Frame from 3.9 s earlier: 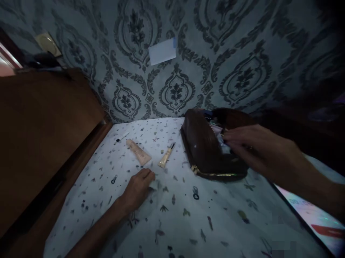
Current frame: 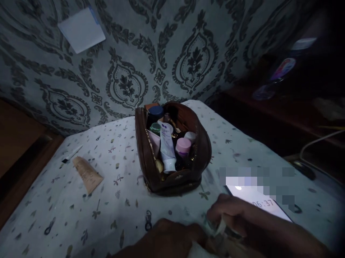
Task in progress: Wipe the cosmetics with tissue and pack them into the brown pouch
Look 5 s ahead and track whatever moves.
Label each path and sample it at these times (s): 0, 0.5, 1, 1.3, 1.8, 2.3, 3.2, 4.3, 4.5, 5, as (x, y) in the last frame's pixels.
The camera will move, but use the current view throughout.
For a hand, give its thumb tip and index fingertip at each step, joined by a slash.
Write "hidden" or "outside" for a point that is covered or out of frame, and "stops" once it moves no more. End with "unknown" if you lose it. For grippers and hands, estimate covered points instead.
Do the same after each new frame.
slim gold tube with metallic cap: hidden hidden (181, 154) (184, 162) (181, 164) (181, 163) (180, 162) (182, 151) stops
white tissue: (210, 240) (200, 217) (199, 215) (189, 211) (186, 210) (148, 180) (184, 145) (68, 207) (60, 208) (54, 163)
left hand: outside/(206, 246) (179, 204)/(188, 188) (188, 213)/(191, 189) (183, 212)/(193, 186) (169, 210)/(187, 182) (147, 187)/(157, 170) (170, 142)/(169, 150) (65, 213)/(73, 206) (59, 215)/(64, 207) (50, 168)/(56, 161)

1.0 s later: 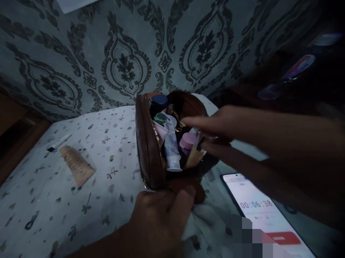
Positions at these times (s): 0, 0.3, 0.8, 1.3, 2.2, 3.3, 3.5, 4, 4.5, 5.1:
slim gold tube with metallic cap: (196, 153) (192, 161) (193, 162) (192, 161) (191, 160) (191, 146) stops
slim white tube with black cap: (59, 143) (59, 143) (59, 143) (59, 143) (59, 143) (59, 143) (59, 143) (53, 143) (46, 143) (108, 200)
white tissue: (208, 221) (198, 218) (192, 215) (156, 185) (201, 142) (51, 206) (42, 204) (37, 152) (33, 156) (91, 227)
left hand: (194, 217)/(198, 191) (191, 218)/(204, 189) (172, 212)/(194, 182) (155, 195)/(168, 172) (183, 137)/(179, 146) (46, 214)/(57, 204) (41, 212)/(47, 202) (32, 156)/(39, 149) (33, 157)/(44, 154) (81, 233)/(89, 209)
right hand: (207, 143)/(181, 123) (199, 154)/(179, 149) (199, 147)/(186, 146) unknown

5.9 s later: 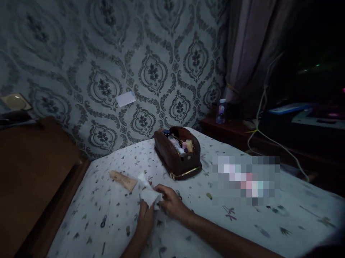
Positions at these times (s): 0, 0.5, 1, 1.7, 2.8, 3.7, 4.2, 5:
slim white tube with black cap: (147, 184) (152, 202) (146, 201) (149, 210) (145, 212) (152, 211) (148, 212) (152, 210)
white tissue: (147, 194) (142, 193) (141, 197) (139, 203) (133, 215) hidden hidden (149, 210)
right hand: (156, 202)/(153, 197) (154, 208)/(149, 202) (153, 212)/(147, 202) (156, 210)/(151, 209) (155, 209)/(154, 210) (156, 214)/(153, 213) (155, 211)/(152, 212) (155, 210)/(153, 211)

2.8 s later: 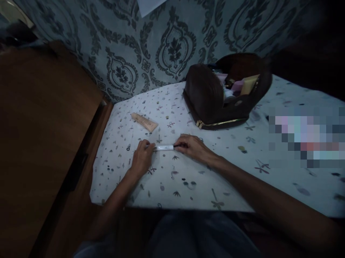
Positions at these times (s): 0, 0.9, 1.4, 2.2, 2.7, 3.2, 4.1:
slim white tube with black cap: (165, 148) (173, 149) (168, 148) (172, 148) (162, 145) (170, 147) (168, 147)
white tissue: (154, 148) hidden hidden (169, 147) (152, 146) (167, 147) (155, 143)
left hand: (153, 147)/(155, 146) (170, 153)/(172, 146) (159, 150)/(162, 146) (167, 152)/(171, 146) (149, 147)/(153, 142) (165, 151)/(170, 145) (166, 153)/(170, 145)

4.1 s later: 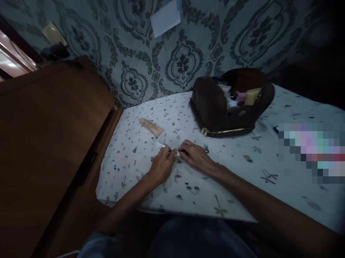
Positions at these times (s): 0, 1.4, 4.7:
slim white tube with black cap: (174, 151) (171, 151) (242, 101)
left hand: (171, 156)/(175, 149) (162, 147)/(165, 144) unknown
right hand: (179, 151)/(178, 153) (179, 153)/(176, 152) (248, 92)/(238, 92)

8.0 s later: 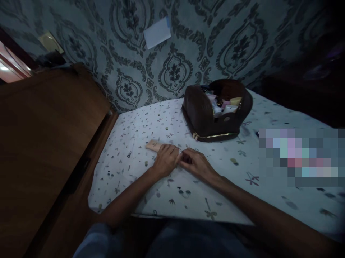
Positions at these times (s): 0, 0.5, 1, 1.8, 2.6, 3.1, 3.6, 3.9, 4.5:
wide beige cosmetic tube: (158, 148) (166, 152) (165, 151) (161, 150) (164, 154) (166, 155) (158, 154) (166, 158) (161, 160)
white tissue: (180, 152) (152, 141) (148, 144) (178, 153) (147, 147) (150, 149) (174, 158) (154, 152) (139, 158)
left hand: (182, 153)/(179, 154) (152, 140)/(153, 142) (146, 144)/(147, 141) (172, 156)/(178, 151) (143, 153)/(148, 145) (147, 152)/(152, 142) (169, 163)/(175, 152) (152, 157)/(159, 148) (136, 163)/(142, 154)
right hand: (179, 160)/(182, 161) (179, 160)/(177, 156) (180, 160)/(177, 154) (178, 160)/(183, 160) (176, 159)/(178, 160) (179, 161)/(177, 156) stops

